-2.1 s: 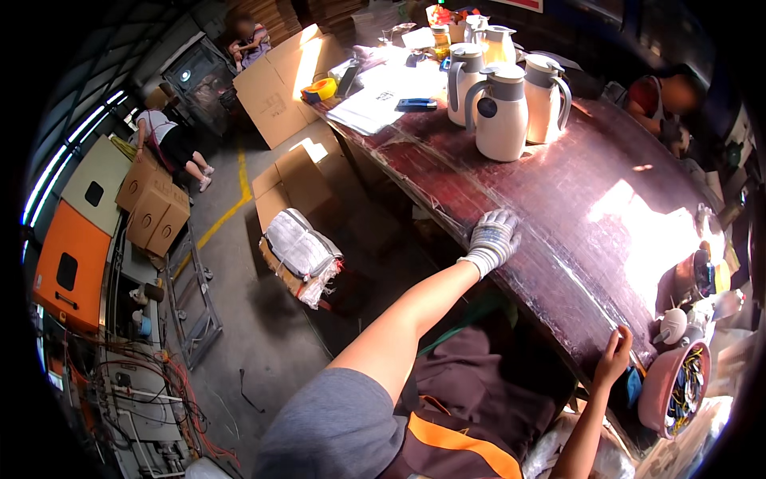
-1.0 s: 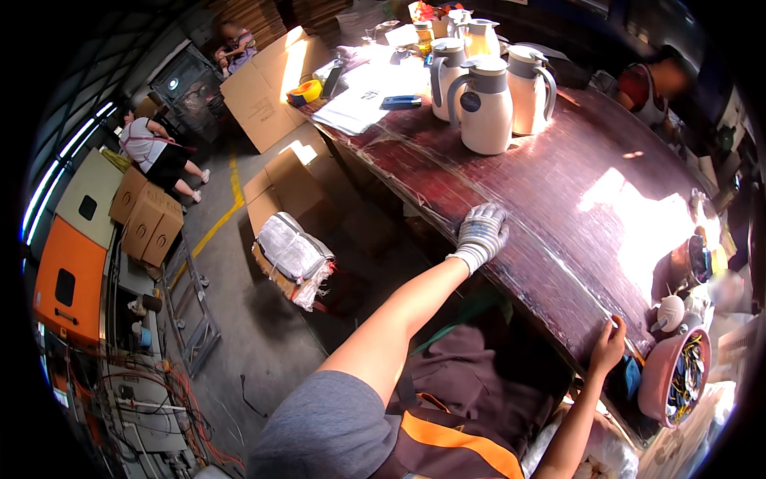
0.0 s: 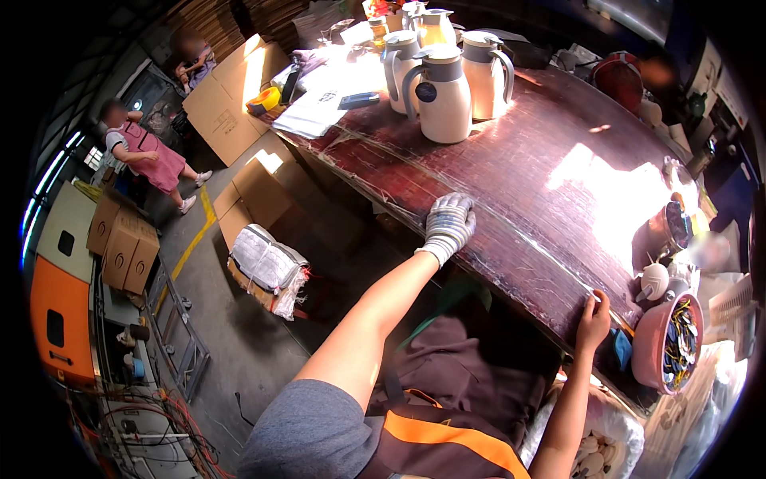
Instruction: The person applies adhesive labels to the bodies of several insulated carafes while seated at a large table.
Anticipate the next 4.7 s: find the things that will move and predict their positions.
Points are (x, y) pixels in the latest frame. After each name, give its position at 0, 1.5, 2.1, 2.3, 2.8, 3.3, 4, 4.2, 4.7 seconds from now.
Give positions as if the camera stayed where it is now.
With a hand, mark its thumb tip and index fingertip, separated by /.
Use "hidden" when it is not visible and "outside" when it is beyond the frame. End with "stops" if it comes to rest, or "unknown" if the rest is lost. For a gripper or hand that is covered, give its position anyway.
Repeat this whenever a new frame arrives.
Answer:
white carafe with gray handle: hidden hidden (636, 119) (636, 119) (620, 173) (598, 193) (506, 376) (508, 356) (512, 361)
left hand: (471, 212)/(471, 203) (471, 211)/(471, 204) (474, 215)/(474, 205) (467, 213)/(467, 203) (469, 216)/(469, 204) (468, 212)/(469, 206) (494, 306)/(497, 308) (501, 308)/(499, 308) (513, 318)/(509, 315)
right hand: (594, 298)/(597, 292) (592, 297)/(595, 293) (594, 298)/(596, 295) (589, 296)/(591, 292) (644, 176)/(661, 155) (639, 200)/(643, 190) (582, 401)/(590, 391) (536, 450)/(547, 447) (518, 441)/(524, 440)

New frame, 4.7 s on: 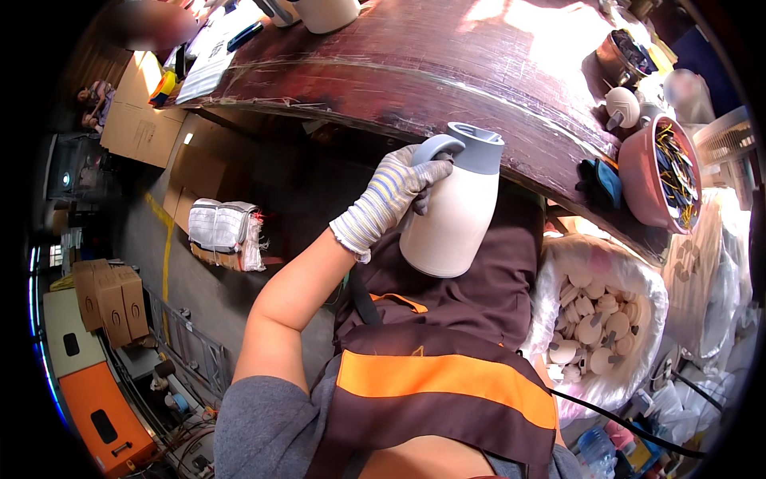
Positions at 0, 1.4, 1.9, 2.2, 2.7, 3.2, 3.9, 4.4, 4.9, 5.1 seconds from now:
white carafe with gray handle: (452, 204) (391, 259) (390, 255) (402, 262) (393, 284) (400, 266) (481, 236) (489, 199) (494, 197) (497, 193)
white carafe lid with gray lever: hidden (545, 227) (532, 251) (526, 250) (479, 299) (505, 242) (524, 199) (494, 154) (494, 150) (500, 147)
round blue tag with yellow string: hidden hidden hidden hidden hidden hidden hidden hidden (705, 167) (604, 190)
left hand: (452, 164)/(450, 164) (495, 273)/(489, 254) (471, 276)/(479, 253) (462, 264)/(472, 243) (497, 219)/(503, 211) (456, 218)/(466, 200) (474, 279)/(486, 246) (484, 240)/(487, 234) (490, 231)/(493, 224) (491, 218)/(496, 220)
right hand: (533, 315)/(539, 313) (538, 243)/(562, 205) (517, 277)/(534, 211) (505, 261)/(532, 213) (473, 324)/(456, 290) (492, 269)/(499, 212) (518, 226)/(520, 171) (690, 165)/(690, 159) (705, 174)/(704, 170) (611, 195)/(608, 186)

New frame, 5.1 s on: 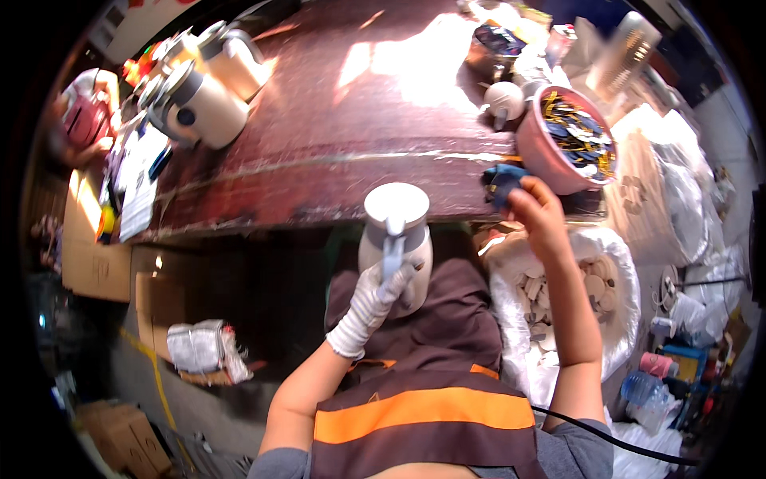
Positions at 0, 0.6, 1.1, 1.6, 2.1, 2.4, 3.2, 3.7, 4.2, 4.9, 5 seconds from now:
white carafe with gray handle: (396, 255) (396, 260) (398, 259) (395, 260) (389, 252) (383, 286) (265, 247) (174, 173) (171, 167) stops
white carafe with gray handle: hidden hidden hidden hidden hidden hidden hidden outside outside (338, 62) (335, 67)
white carafe lid with gray lever: (396, 204) (401, 206) (399, 206) (394, 208) (401, 209) (376, 226) (201, 199) (132, 151) stops
round blue tag with yellow string: (507, 192) (408, 270) (382, 265) (371, 262) (406, 276) (441, 265) (241, 266) (158, 176) (152, 171) stops
left hand: (411, 269)/(419, 267) (392, 264)/(391, 261) (373, 260)/(373, 256) (360, 258)/(357, 253) (415, 289)/(405, 255) (362, 266)/(351, 250) (215, 247)/(201, 227) (165, 180)/(144, 183) (282, 187)/(264, 174) (290, 187)/(274, 173) (291, 187)/(274, 173)
right hand: (515, 193)/(511, 186) (421, 270)/(423, 263) (457, 239)/(446, 243) (445, 278)/(425, 273) (407, 281)/(419, 270) (439, 275)/(450, 272) (446, 292)/(447, 284) (455, 283)/(454, 277) (413, 203)/(410, 180) (353, 44)/(367, 30) (362, 47)/(377, 36)

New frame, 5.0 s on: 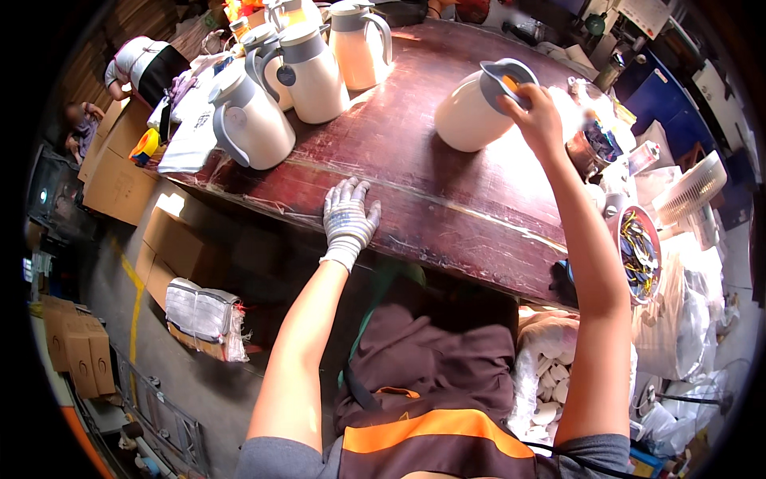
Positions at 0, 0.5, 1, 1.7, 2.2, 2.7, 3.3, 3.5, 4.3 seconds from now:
white carafe with gray handle: (478, 109) (492, 363) (469, 326) (462, 325) (464, 324) (473, 335) (460, 358) (449, 363) (445, 367)
white carafe lid with gray lever: hidden hidden hidden hidden hidden (559, 364) (504, 339) (492, 353) (487, 355)
left hand: (374, 199)/(362, 177) (492, 282)/(500, 284) (429, 271)/(422, 278) (434, 286)/(429, 281) (435, 295)/(432, 286) (431, 324)/(439, 300) (430, 350)/(442, 327) (431, 340)/(441, 319) (426, 341)/(440, 323)
right hand: (512, 106)/(525, 99) (578, 282)/(556, 285) (521, 384)/(531, 379) (511, 378)/(518, 375) (508, 377)/(513, 375) (570, 370)/(575, 361) (486, 358)/(500, 313) (480, 371)/(481, 337) (481, 387)/(481, 332)

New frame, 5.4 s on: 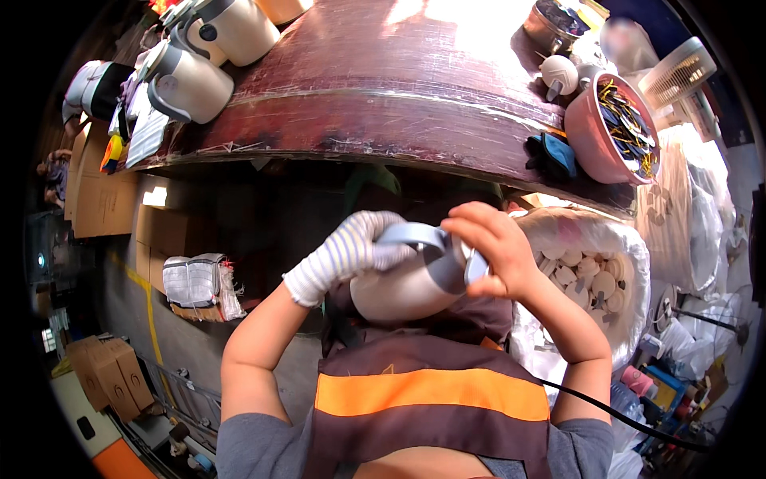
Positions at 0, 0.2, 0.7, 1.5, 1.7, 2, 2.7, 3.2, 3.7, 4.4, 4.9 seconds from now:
white carafe with gray handle: (409, 280) (427, 267) (425, 209) (421, 205) (426, 204) (425, 205) (424, 204) (409, 243) (402, 240) (403, 231) (403, 225)
white carafe lid with gray lever: (470, 255) (478, 226) (448, 166) (432, 146) (439, 146) (439, 149) (440, 145) (438, 177) (414, 169) (409, 165) (398, 166)
round blue tag with yellow string: hidden hidden hidden (583, 153) (453, 224) (426, 221) (429, 218) (444, 235) (447, 223) (401, 251) hidden
left hand: (406, 262)/(417, 245) (443, 299)/(450, 285) (439, 258)/(443, 252) (410, 203)/(441, 214) (417, 205)/(427, 207) (414, 213)/(411, 206) (425, 237)/(410, 198) (385, 221)/(376, 190) (380, 224)/(384, 205) (374, 214)/(373, 202) (364, 209)/(360, 200)
right hand: (463, 296)/(449, 227) (466, 248)/(462, 200) (642, 130)/(638, 125) (589, 155)/(584, 169) (458, 222)/(468, 229) (442, 231)/(449, 229) (429, 241)/(431, 215) (436, 250)/(453, 244) (453, 229)/(466, 228) (401, 264)/(412, 261) (374, 281)/(383, 282)

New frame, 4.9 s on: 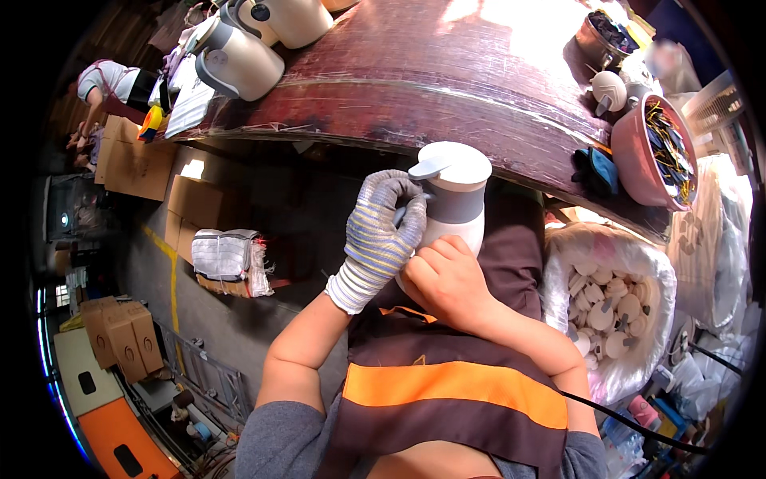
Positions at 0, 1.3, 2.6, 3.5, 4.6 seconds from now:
white carafe with gray handle: (448, 223) (421, 234) (297, 85) (278, 44) (278, 44)
white carafe lid with gray lever: (452, 164) (415, 171) (256, 39) (253, 7) (253, 7)
round blue tag with yellow string: hidden (490, 229) (296, 56) (261, 47) (261, 47)
left hand: (413, 202)/(411, 193) (391, 207)/(380, 183) (256, 75)/(240, 75) (419, 217)/(415, 234) (430, 240)/(423, 241)
right hand: (414, 274)/(424, 276) (482, 244)/(495, 243) (484, 236)/(485, 229) (424, 277)/(424, 280) (427, 262)/(426, 278)

